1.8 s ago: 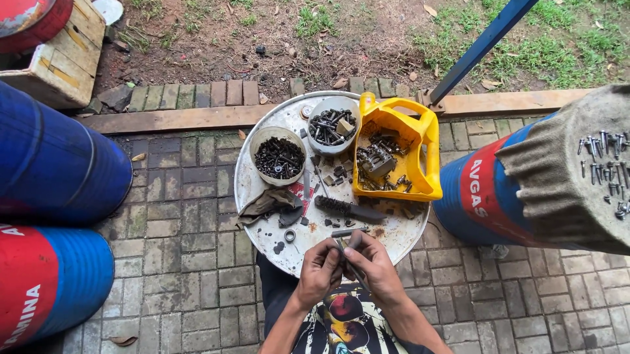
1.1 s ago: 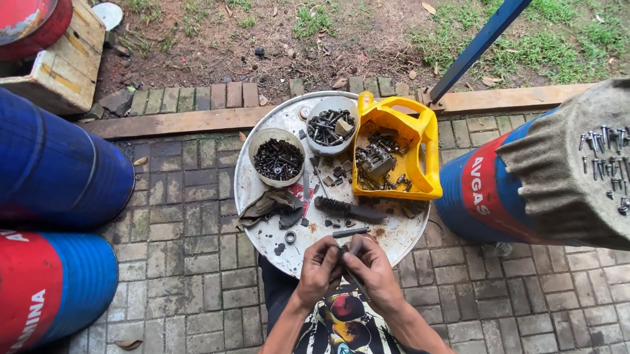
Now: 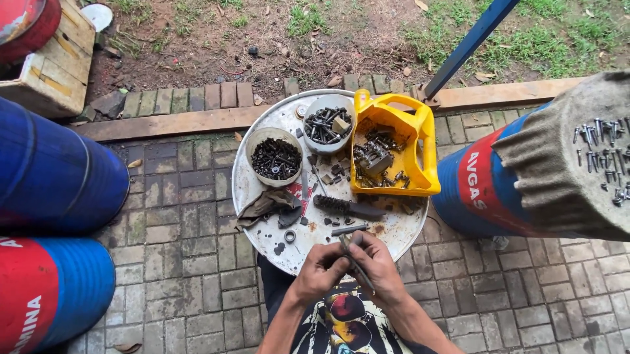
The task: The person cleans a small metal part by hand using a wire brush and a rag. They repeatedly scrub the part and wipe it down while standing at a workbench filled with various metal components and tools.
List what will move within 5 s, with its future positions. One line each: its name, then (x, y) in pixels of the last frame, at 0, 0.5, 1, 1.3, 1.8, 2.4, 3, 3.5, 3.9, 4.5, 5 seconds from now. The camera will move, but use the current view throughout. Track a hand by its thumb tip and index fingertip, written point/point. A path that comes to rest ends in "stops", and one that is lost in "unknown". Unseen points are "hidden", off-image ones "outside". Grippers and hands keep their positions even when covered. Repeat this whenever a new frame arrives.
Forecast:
left hand: (350, 263)/(358, 268) (342, 252)/(341, 263) (342, 251)/(343, 263) (345, 249)/(345, 260) (331, 250)/(338, 259) (343, 255)/(352, 260) (353, 264)/(357, 271) (336, 251)/(342, 261) (344, 259)/(346, 270) (351, 257)/(355, 265) (343, 259)/(343, 271)
right hand: (350, 248)/(351, 254) (347, 248)/(348, 251) (347, 245)/(345, 246) (351, 243)/(350, 240) (349, 245)/(348, 248) (344, 242)/(347, 255) (345, 241)/(348, 250) (347, 247)/(344, 264) (345, 248)/(348, 265) (348, 241)/(346, 257) (349, 248)/(342, 259)

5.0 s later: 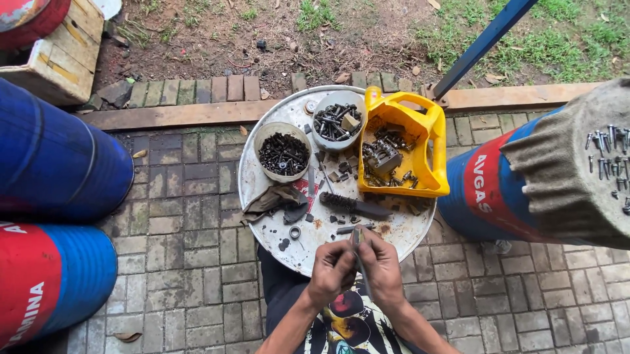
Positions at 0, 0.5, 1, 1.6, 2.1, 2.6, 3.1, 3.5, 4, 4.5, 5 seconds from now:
folded grey sandpaper strip: (360, 259) (362, 259) (365, 249) (354, 267) (358, 270) (361, 269) (373, 269) (365, 267) (363, 265) (366, 264) (357, 264)
small metal ring part: hidden (348, 253) (345, 253) hidden hidden (348, 259) (356, 267) (355, 265) (356, 263) (360, 267) (349, 249)
left hand: (352, 257)/(351, 270) (344, 248)/(345, 263) (341, 254)/(352, 256) (351, 263)/(347, 262) (353, 263)/(348, 265) (358, 271)/(356, 271) (359, 268)/(352, 267) (362, 272)/(360, 270) (356, 262)/(347, 263) (364, 267)/(354, 268) (351, 251)/(347, 256)
right hand: (359, 247)/(351, 258) (361, 241)/(359, 260) (368, 259)/(361, 253) (349, 249)/(354, 255) (356, 259)/(360, 261) (355, 255)/(362, 259) (371, 249)/(366, 254) (357, 251)/(360, 256) (360, 248)/(366, 256) (362, 245)/(365, 252) (353, 246)/(357, 252)

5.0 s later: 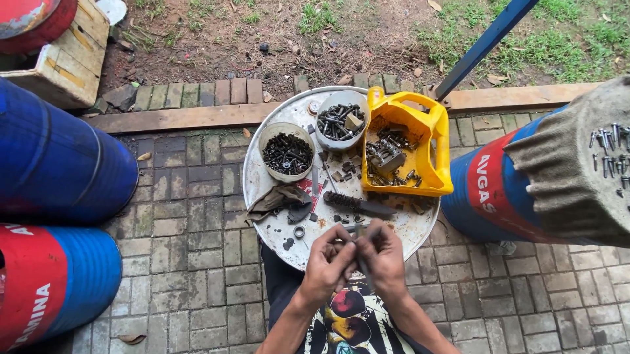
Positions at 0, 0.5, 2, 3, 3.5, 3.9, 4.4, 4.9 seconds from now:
folded grey sandpaper strip: (363, 261) (345, 262) (356, 261) (382, 259) (375, 257) (373, 274) (375, 250) (343, 237)
small metal ring part: (354, 246) (338, 242) hidden (339, 252) (350, 268) (358, 284) (361, 261) (317, 248)
left hand: (357, 247)/(352, 253) (340, 238)/(341, 239) (358, 259)/(365, 258) (330, 236)/(342, 256) (324, 244)/(351, 277) (342, 253)/(363, 296) (349, 260)/(360, 262) (316, 244)/(317, 255)
right hand: (359, 243)/(363, 248) (340, 259)/(343, 261) (354, 250)/(361, 265) (381, 250)/(389, 244) (368, 262)/(364, 257) (366, 275)/(363, 271) (369, 255)/(378, 250) (344, 240)/(348, 238)

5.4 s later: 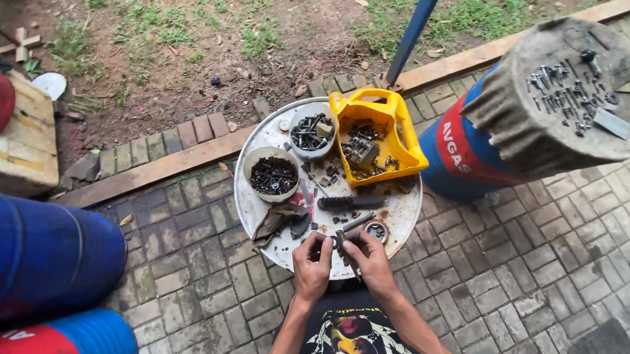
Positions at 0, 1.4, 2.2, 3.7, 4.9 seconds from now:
folded grey sandpaper strip: (348, 252) (342, 246) (342, 239) (349, 246) (340, 235)
small metal ring part: (334, 242) (331, 231) (335, 231) (335, 233) (330, 228)
right hand: (343, 243)/(341, 243) (335, 232)/(339, 238) (336, 228)/(331, 234) (338, 234)/(343, 233) (331, 230)/(328, 230)

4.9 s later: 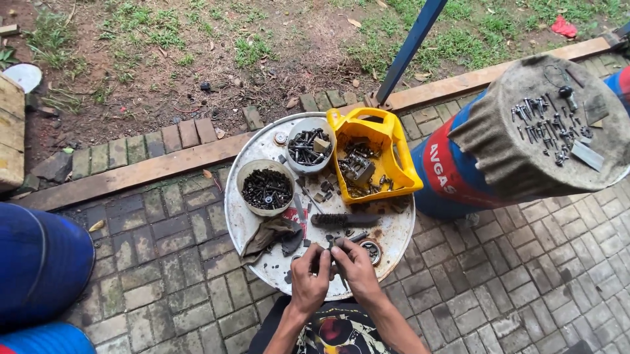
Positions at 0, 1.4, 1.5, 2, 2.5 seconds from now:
folded grey sandpaper strip: (339, 256) (327, 265) stops
small metal ring part: (330, 248) (316, 246) (317, 248) stops
left hand: (329, 253)/(331, 261) (317, 252)/(321, 261) (316, 254)/(317, 267) (319, 260)/(320, 272) (314, 259)/(318, 269)
right hand: (330, 250)/(327, 250) (320, 250)/(315, 250) (319, 255)/(316, 257) stops

